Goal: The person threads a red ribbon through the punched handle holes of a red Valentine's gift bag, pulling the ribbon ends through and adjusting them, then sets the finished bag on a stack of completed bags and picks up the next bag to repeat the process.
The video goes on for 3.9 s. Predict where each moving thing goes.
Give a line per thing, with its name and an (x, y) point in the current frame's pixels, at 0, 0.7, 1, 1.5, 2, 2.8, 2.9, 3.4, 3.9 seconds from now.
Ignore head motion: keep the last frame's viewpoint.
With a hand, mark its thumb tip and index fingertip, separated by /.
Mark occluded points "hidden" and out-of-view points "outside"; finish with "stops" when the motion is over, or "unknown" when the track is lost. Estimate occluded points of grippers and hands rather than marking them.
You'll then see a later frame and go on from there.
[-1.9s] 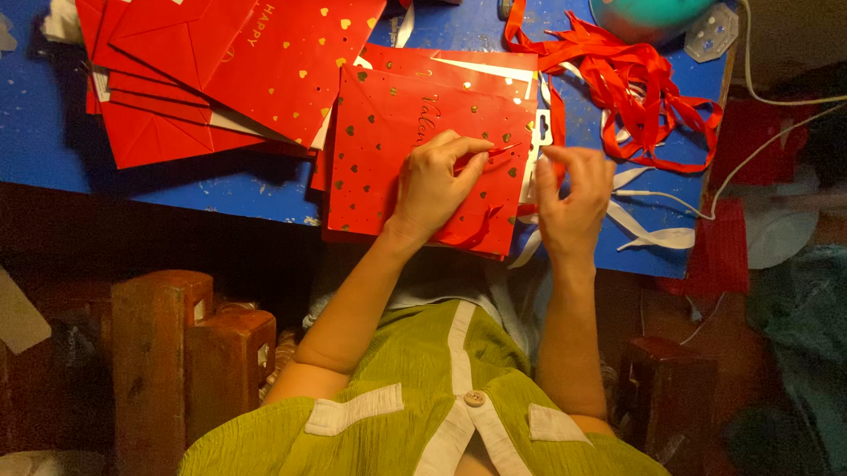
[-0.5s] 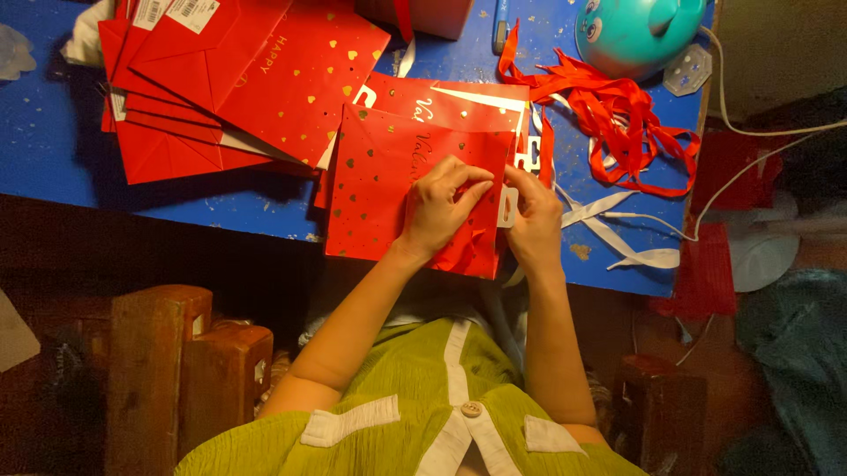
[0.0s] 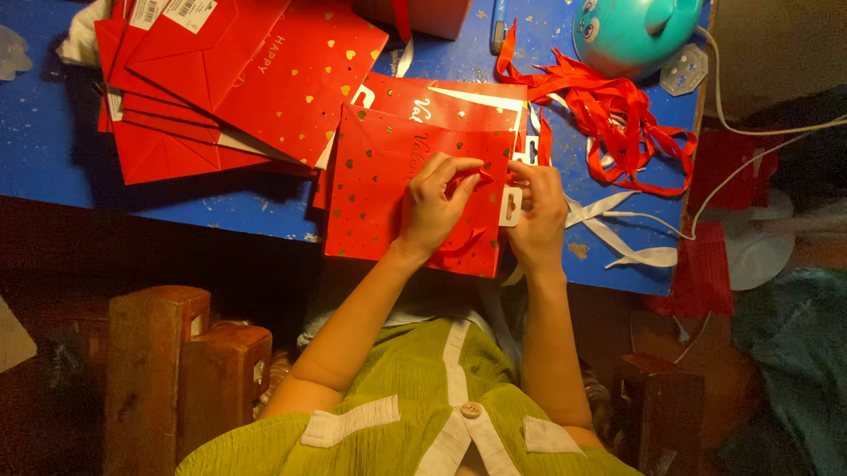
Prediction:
red ribbon: (470, 212) (459, 215) (464, 214) (461, 213) (461, 210) (478, 194) (480, 188) (560, 169) (544, 170)
left hand: (476, 174)/(479, 161) (475, 184)/(479, 167) (477, 190)/(484, 172) (460, 185)/(475, 176) (460, 182)/(469, 163) (495, 208)/(463, 148) (508, 251)/(476, 154) (496, 229)/(489, 170) (473, 215)/(474, 176)
right hand: (501, 196)/(512, 170) (514, 179)/(516, 170) (504, 195)/(510, 170) (496, 191)/(501, 178) (499, 192)/(507, 177) (537, 176)/(531, 174) (534, 177)/(528, 175) (593, 168)/(606, 154) (554, 170)/(564, 167)

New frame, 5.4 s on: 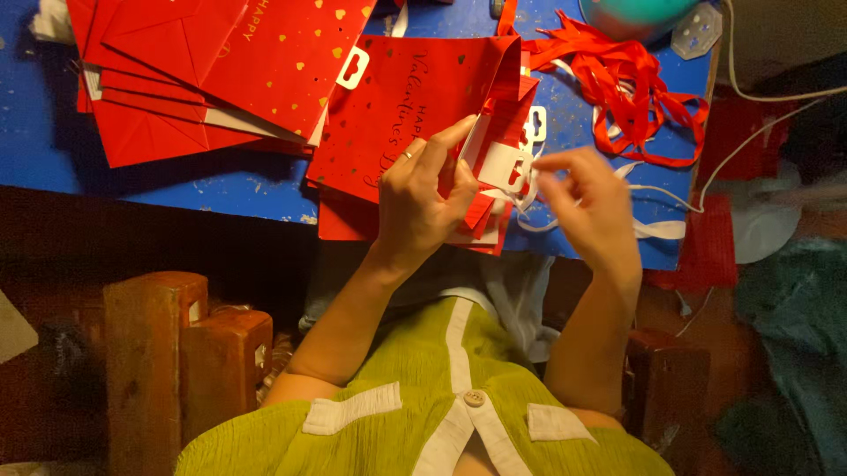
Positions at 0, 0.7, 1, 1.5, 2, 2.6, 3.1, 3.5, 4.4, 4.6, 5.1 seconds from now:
red Valentine's gift bag: (413, 127) (419, 132) (421, 134) (427, 132) (425, 131) (431, 67) stops
red Valentine's gift bag: (244, 33) (244, 33) (244, 33) (244, 33) (244, 33) (270, 40) (408, 149) stops
red ribbon: hidden hidden hidden hidden hidden hidden (526, 42) (516, 27) (543, 111) stops
white ribbon: (527, 201) (569, 169) (545, 169) (592, 165) (597, 155) (587, 133) (626, 126) stops
left hand: (460, 164)/(470, 116) (488, 246)/(490, 140) (501, 231)/(492, 141) (513, 226)/(495, 139) (512, 221)/(483, 136) (328, 73)/(317, 72) (469, 163)/(460, 158) (477, 161)/(463, 162) (468, 162)/(462, 156) (464, 160)/(463, 148) (460, 162)/(461, 146)
right hand: (539, 176)/(537, 163) (667, 173)/(673, 168) (577, 177)/(594, 139) (672, 158)/(669, 157) (679, 164)/(682, 154) (619, 165)/(620, 147) (561, 92)/(559, 81) (480, 27)/(501, 21) (490, 161)/(487, 143) (483, 174)/(480, 159) (483, 172)/(485, 162)

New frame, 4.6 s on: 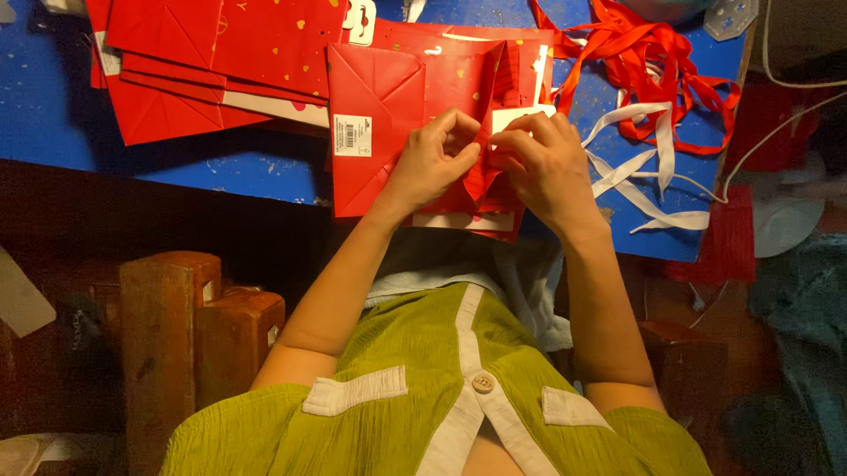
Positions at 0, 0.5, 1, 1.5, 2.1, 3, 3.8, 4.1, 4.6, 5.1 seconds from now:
red ribbon: (562, 95) (562, 96) (562, 96) (566, 100) (564, 120) (465, 133) (454, 126) (440, 124) (453, 120) (417, 105)
left hand: (479, 145)/(478, 133) (475, 147)/(476, 130) (481, 145)/(485, 145) (479, 161)/(480, 157) (491, 164)/(494, 144) (478, 150)/(477, 140) (471, 140)/(474, 133) (449, 120)/(458, 122) (468, 146)/(486, 149) (388, 109)/(414, 104)
right hand: (498, 160)/(496, 144) (498, 158)/(501, 147) (500, 165)/(508, 161) (504, 173)/(508, 167) (507, 172)/(509, 164) (493, 178)/(498, 173) (521, 163)/(522, 162) (505, 176)/(512, 166) (516, 171)/(520, 169) (516, 172)/(521, 170)

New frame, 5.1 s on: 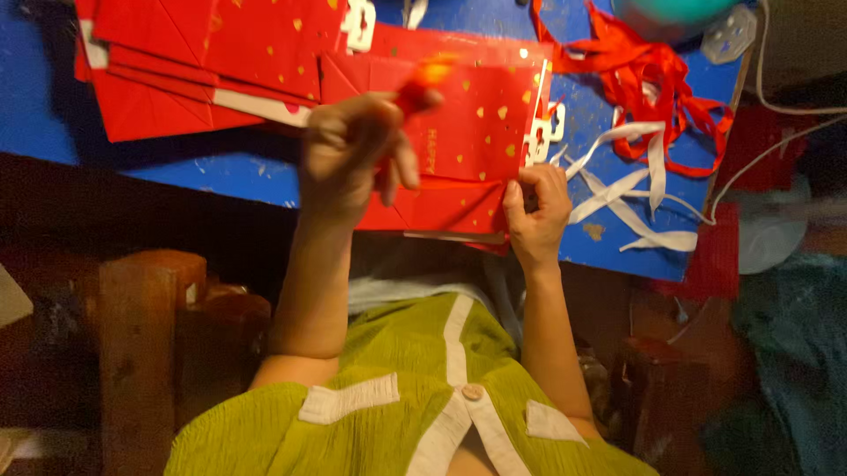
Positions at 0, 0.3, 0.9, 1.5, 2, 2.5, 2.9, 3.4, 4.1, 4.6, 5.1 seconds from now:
red Valentine's gift bag: (423, 147) (424, 145) (424, 142) (424, 140) (423, 137) (423, 139) (421, 146) (424, 150) (413, 177) (414, 183) (417, 186)
red ribbon: (413, 112) (366, 154) (450, 169) (455, 202) (455, 203) (455, 207) (446, 209) (449, 211) (444, 230) (445, 231) (451, 226)
left hand: (384, 115)/(410, 110) (307, 76)/(325, 53) (474, 130)/(479, 112) (491, 120)/(490, 112) (495, 120)/(494, 110) (500, 124)/(500, 116) (496, 122)/(501, 114) (511, 120)/(516, 117) (481, 162)/(487, 154) (477, 172)/(485, 165) (475, 173)/(480, 163)
right hand: (510, 180)/(515, 179) (510, 181)/(513, 179) (512, 178)/(515, 177) (510, 179)/(514, 177) (509, 178)/(514, 176) (505, 183)/(512, 179) (520, 149)/(516, 143) (520, 144)/(518, 132) (515, 169)/(517, 167) (509, 177)/(512, 159) (527, 171)/(528, 168)

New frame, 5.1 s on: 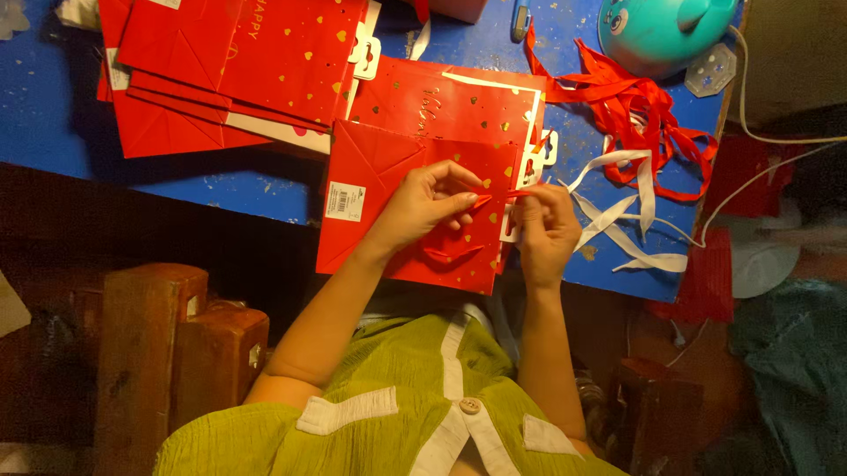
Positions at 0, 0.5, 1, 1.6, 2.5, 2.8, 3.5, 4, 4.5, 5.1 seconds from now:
red ribbon: (450, 247) (459, 246) (455, 245) (458, 241) (463, 239) (460, 246) (502, 215) (519, 213) (495, 222) (517, 220)
left hand: (473, 196)/(479, 186) (481, 197)/(486, 181) (466, 200)/(478, 183) (472, 205)/(484, 185) (489, 211)/(483, 201) (488, 206)/(486, 197) (497, 211)/(478, 199) (495, 209)/(479, 202) (483, 207)/(458, 219) (476, 196)/(447, 213)
right hand: (523, 195)/(524, 192) (522, 203)/(522, 200) (553, 208)/(548, 205) (523, 224)/(527, 217) (496, 226)/(502, 217) (505, 219)/(509, 211) (511, 214)/(511, 206) (526, 213)/(530, 209) (494, 228)/(495, 225) (537, 248)/(539, 225)

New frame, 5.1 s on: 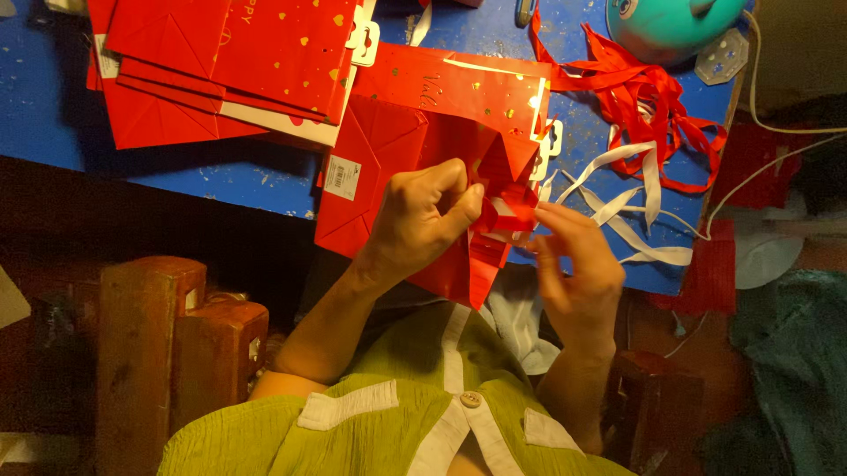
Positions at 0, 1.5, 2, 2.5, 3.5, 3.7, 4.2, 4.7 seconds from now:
red Valentine's gift bag: (421, 197) (459, 139) (437, 146) stops
red ribbon: (519, 212) hidden (527, 196) (527, 196) hidden hidden hidden hidden
red ribbon: hidden (561, 68) (557, 70) (574, 119) (532, 147) (531, 153) (525, 145) (533, 138)
left hand: (478, 187)/(448, 204) (520, 228)/(508, 162) (497, 190)/(480, 167) (504, 193)/(483, 177) (493, 186)/(479, 183) (494, 184)/(480, 184) (491, 195)/(480, 186) (484, 181)/(490, 162)
right hand: (540, 240)/(541, 216) (563, 187)/(540, 212) (561, 96)/(563, 71) (587, 122)/(589, 115) (524, 203)/(530, 189) (540, 189)/(547, 176) (506, 179)/(507, 171) (506, 184)/(517, 163)

